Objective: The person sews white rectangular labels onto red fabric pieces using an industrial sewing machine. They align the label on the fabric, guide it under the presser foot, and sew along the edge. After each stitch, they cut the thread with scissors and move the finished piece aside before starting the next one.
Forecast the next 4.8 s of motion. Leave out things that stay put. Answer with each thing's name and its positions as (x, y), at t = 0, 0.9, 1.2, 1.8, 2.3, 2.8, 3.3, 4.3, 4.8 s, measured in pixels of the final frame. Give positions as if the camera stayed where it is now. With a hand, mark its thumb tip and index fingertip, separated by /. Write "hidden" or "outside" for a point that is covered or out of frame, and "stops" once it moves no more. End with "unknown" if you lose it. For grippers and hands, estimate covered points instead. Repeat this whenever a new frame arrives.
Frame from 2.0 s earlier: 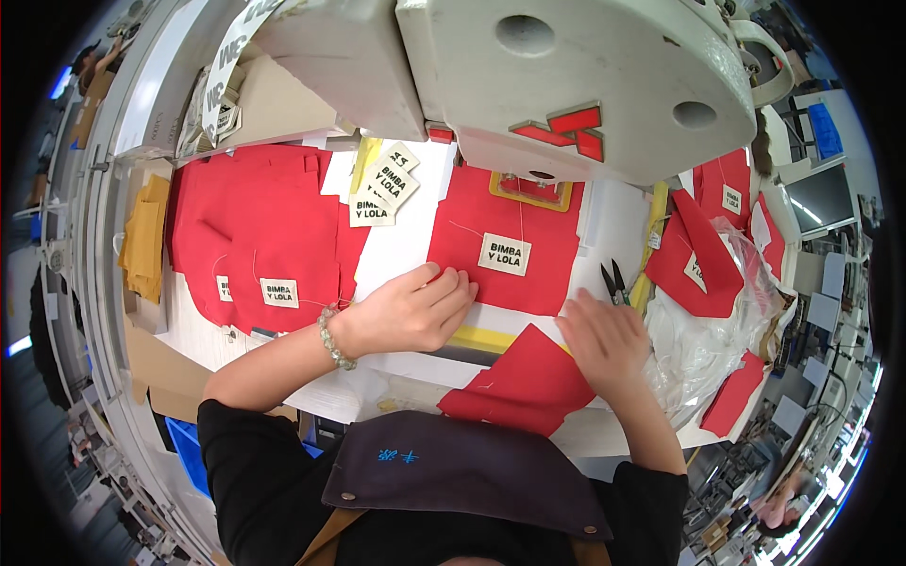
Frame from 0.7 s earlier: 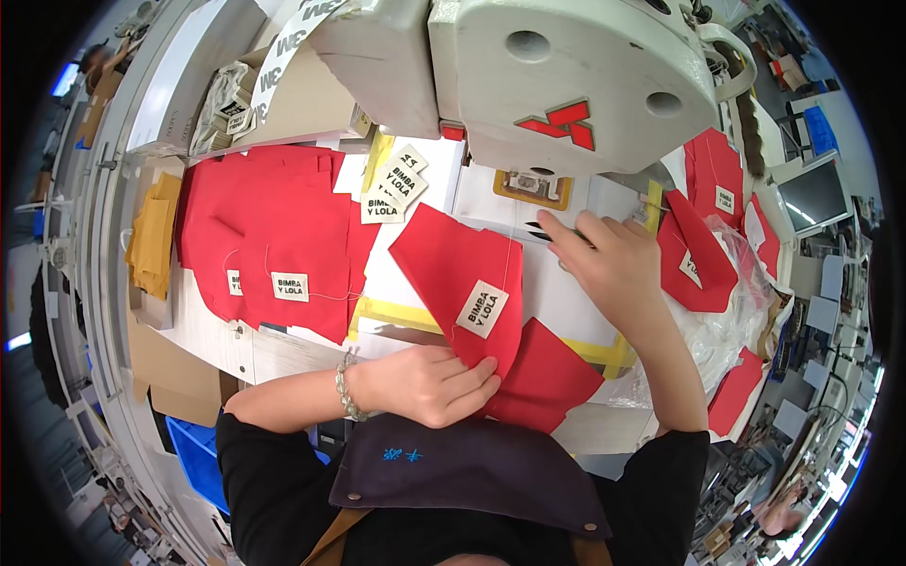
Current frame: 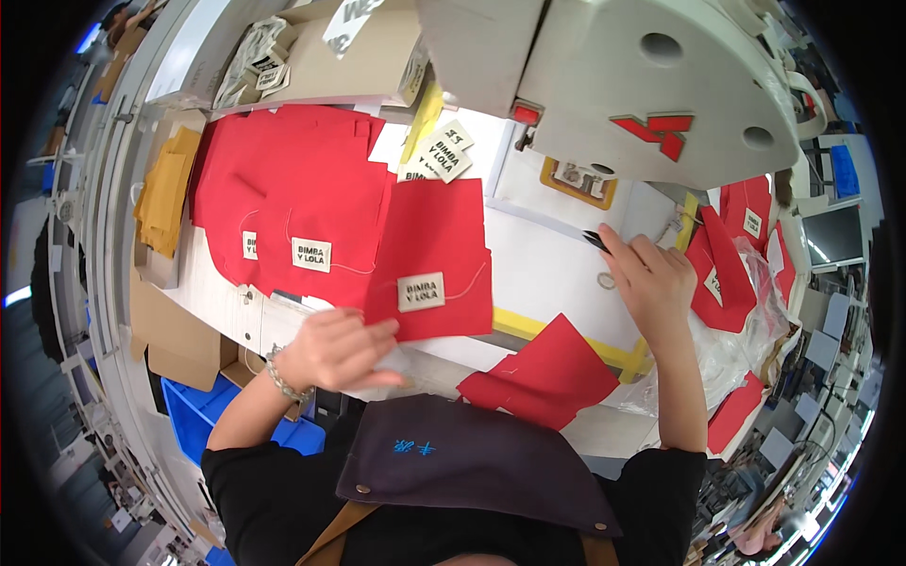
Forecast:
red fabric panel with sewn label: (432, 262) (373, 241) stops
black thread snips: (597, 242) (636, 288) stops
white backing patch: hidden (395, 384) (473, 368) (542, 337) (544, 310) (537, 300) (576, 226) (588, 219) hidden
white backing patch: hidden hidden hidden hidden (539, 359) (517, 393) stops
left hand: (392, 353)/(386, 340) (385, 379)/(391, 370) (468, 379)/(467, 358) (493, 401)/(492, 387) (522, 317)/(529, 277) (514, 301)/(533, 256) (530, 228)/(551, 218) (549, 253)/(561, 238) (570, 260)/(590, 200)
right hand: (609, 257)/(606, 231) (631, 289)/(639, 259) (523, 378)/(522, 341) (550, 331)/(555, 327) (538, 334)/(552, 341) (557, 293)/(555, 285) (594, 266)/(600, 253) (590, 278)/(604, 249) (583, 259)/(590, 223)

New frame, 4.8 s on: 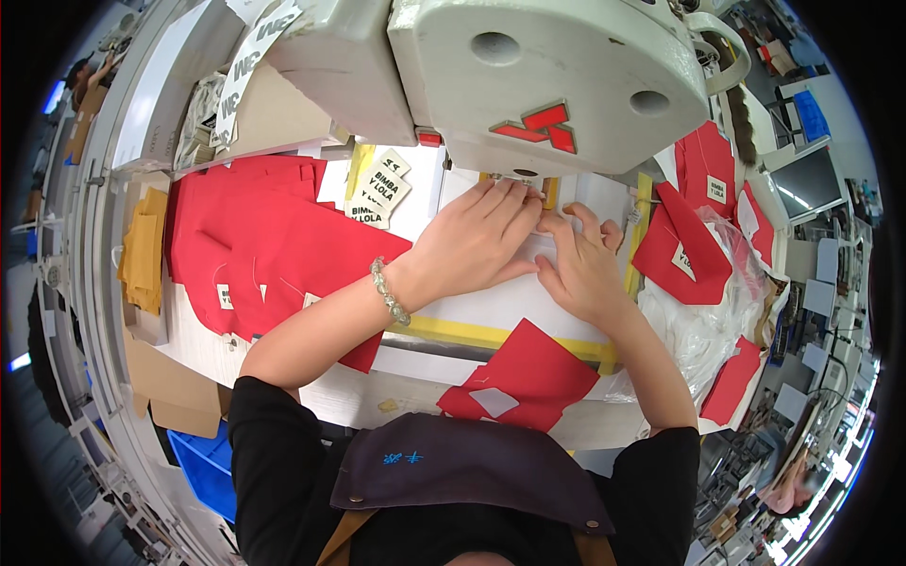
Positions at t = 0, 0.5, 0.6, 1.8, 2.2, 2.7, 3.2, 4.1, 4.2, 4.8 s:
white backing patch: (494, 402) (494, 402) (494, 402) (494, 402) (486, 382) (495, 349) (490, 368) (501, 361) (493, 364) (493, 364)
plain red fabric panel: (524, 378) (524, 378) (524, 378) (520, 388) (514, 371) (522, 312) (545, 294) (609, 269) (611, 266) (613, 278)
left hand: (527, 264)/(536, 202) (532, 258)/(538, 196) (527, 256)/(538, 196) (531, 346)/(536, 341) (494, 312)/(508, 309) (501, 325)/(519, 301) (488, 357)/(484, 350) (509, 369)/(512, 333) (523, 344)/(527, 297) (547, 325)/(563, 312)
right hand: (543, 260)/(543, 224) (544, 258)/(543, 223) (545, 258)/(543, 224) (618, 312)/(620, 296) (587, 364)/(604, 306) (566, 294)/(569, 254) (605, 271)/(596, 251) (649, 287)/(660, 244) (652, 283)/(666, 239) (636, 308)/(663, 249)

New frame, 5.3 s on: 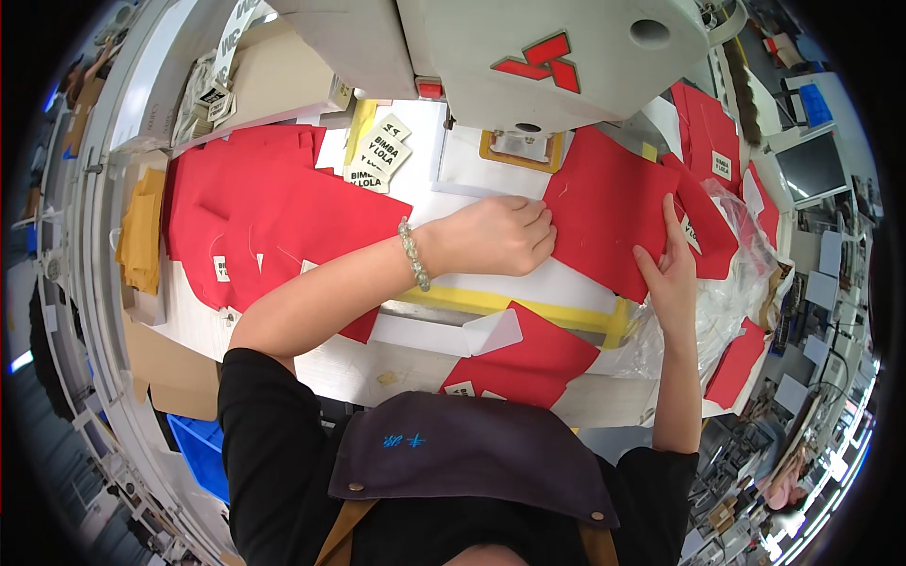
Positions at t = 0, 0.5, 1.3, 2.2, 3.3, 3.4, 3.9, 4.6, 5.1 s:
plain red fabric panel: (609, 212) (592, 232) (582, 236) (578, 238) (622, 213) (626, 209) (619, 203) (524, 166) (512, 165)
left hand: (522, 244)/(545, 228) (501, 369)/(542, 323) (535, 246)/(537, 236) (577, 260)/(575, 252) (474, 320)/(482, 302) (542, 288)/(555, 263) (538, 237)/(554, 224) (461, 190)/(472, 173) (451, 198)/(447, 168)
right hand: (639, 251)/(668, 194) (628, 276)/(655, 209) (616, 280)/(639, 211) (603, 287)/(626, 215) (647, 254)/(684, 196) (652, 247)/(683, 195) (634, 248)/(673, 187) (581, 202)/(575, 173) (570, 199)/(560, 179)

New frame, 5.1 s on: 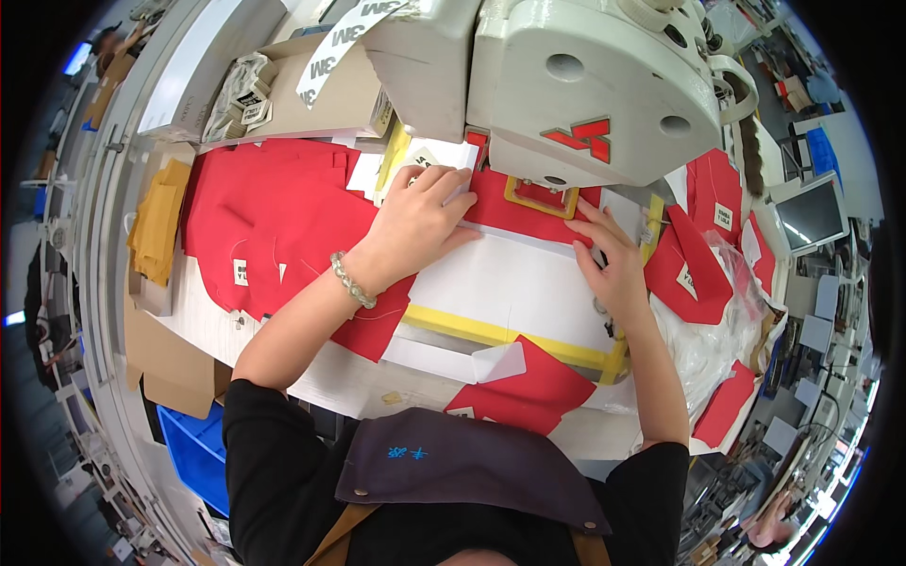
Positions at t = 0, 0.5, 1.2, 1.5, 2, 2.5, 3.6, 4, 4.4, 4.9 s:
white BIMBA Y LOLA label: (460, 413) (460, 413) (460, 413) (460, 413) (460, 413) (460, 413) (480, 392) (488, 384) (503, 315) (543, 209)
left hand: (471, 233)/(470, 204) (469, 238)/(470, 214) (461, 230)/(466, 218) (453, 232)/(464, 221) (448, 232)/(459, 223) (448, 231)/(459, 221) (457, 416)/(468, 410) (470, 377)/(480, 368) (481, 309)/(500, 285) (485, 245)/(497, 236)
right hand: (580, 243)/(573, 224) (577, 251)/(572, 225) (602, 263)/(590, 248) (594, 272)/(585, 252) (588, 274)/(583, 252) (587, 274)/(582, 252) (559, 368)/(554, 360) (534, 359)/(521, 344) (520, 311)/(515, 296) (556, 204)/(559, 195)

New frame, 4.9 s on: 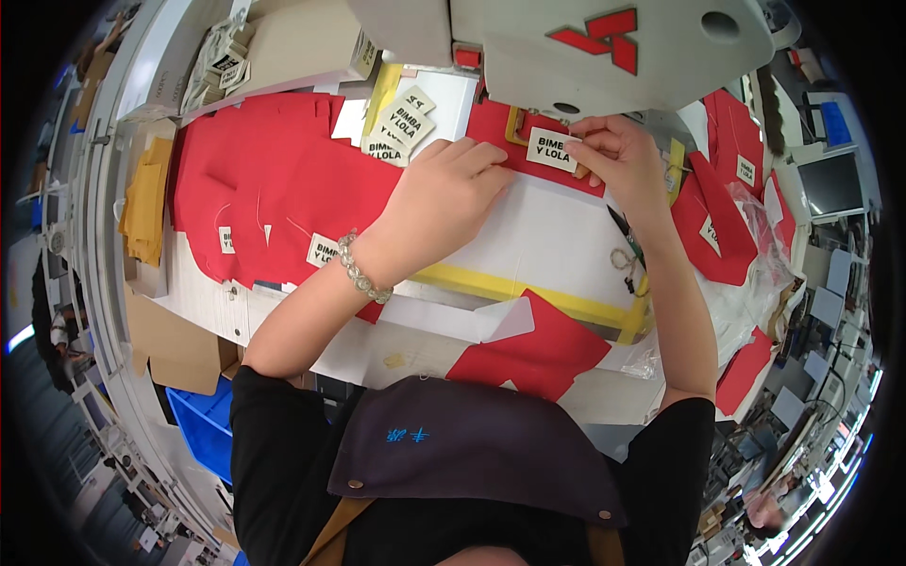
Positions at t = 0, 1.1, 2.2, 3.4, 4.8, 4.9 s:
plain red fabric panel: (538, 146) (554, 155) (542, 151) (534, 148) (534, 145) (531, 139)
white BIMBA Y LOLA label: (553, 150) (551, 133) (551, 136) (543, 133) (532, 130) (532, 125)
left hand: (490, 190)/(504, 180) (537, 205)/(539, 134) (543, 219)/(548, 154) (521, 182)/(495, 108) (512, 174)/(493, 102) (512, 164)/(491, 102)
right hand: (568, 145)/(571, 135) (578, 117)/(581, 106) (605, 146)/(595, 135) (569, 177)/(546, 142) (567, 169)/(539, 138) (567, 160)/(541, 130)

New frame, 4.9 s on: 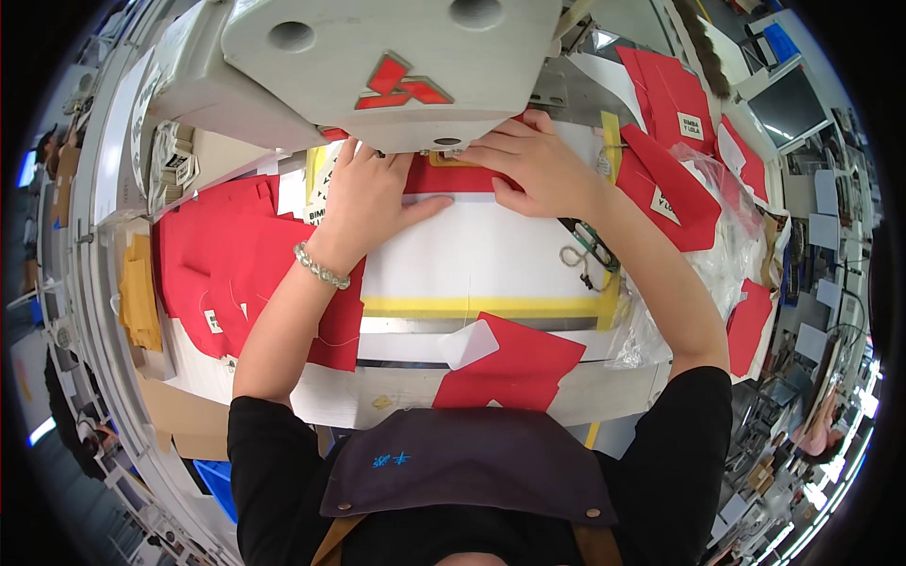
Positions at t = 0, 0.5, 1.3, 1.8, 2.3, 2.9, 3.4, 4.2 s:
plain red fabric panel: (454, 168) (449, 163) (436, 175) (433, 177) (433, 181) (464, 186) (453, 184) (453, 186)
white BIMBA Y LOLA label: (453, 154) (445, 157) (433, 161) (436, 161) (431, 159) (437, 162) stops
left hand: (444, 196)/(411, 143) (436, 191)/(410, 145) (404, 207)/(377, 150) (384, 196)/(375, 147) (387, 185)/(394, 175) (432, 188)/(449, 172) (417, 184)/(427, 167) (422, 183)/(435, 172)
right hand: (498, 176)/(463, 156) (494, 179)/(463, 146) (513, 178)/(493, 169) (497, 192)/(486, 185) (499, 197)/(488, 189) (525, 196)/(510, 186) (512, 196)/(490, 184) (510, 195)/(484, 181)

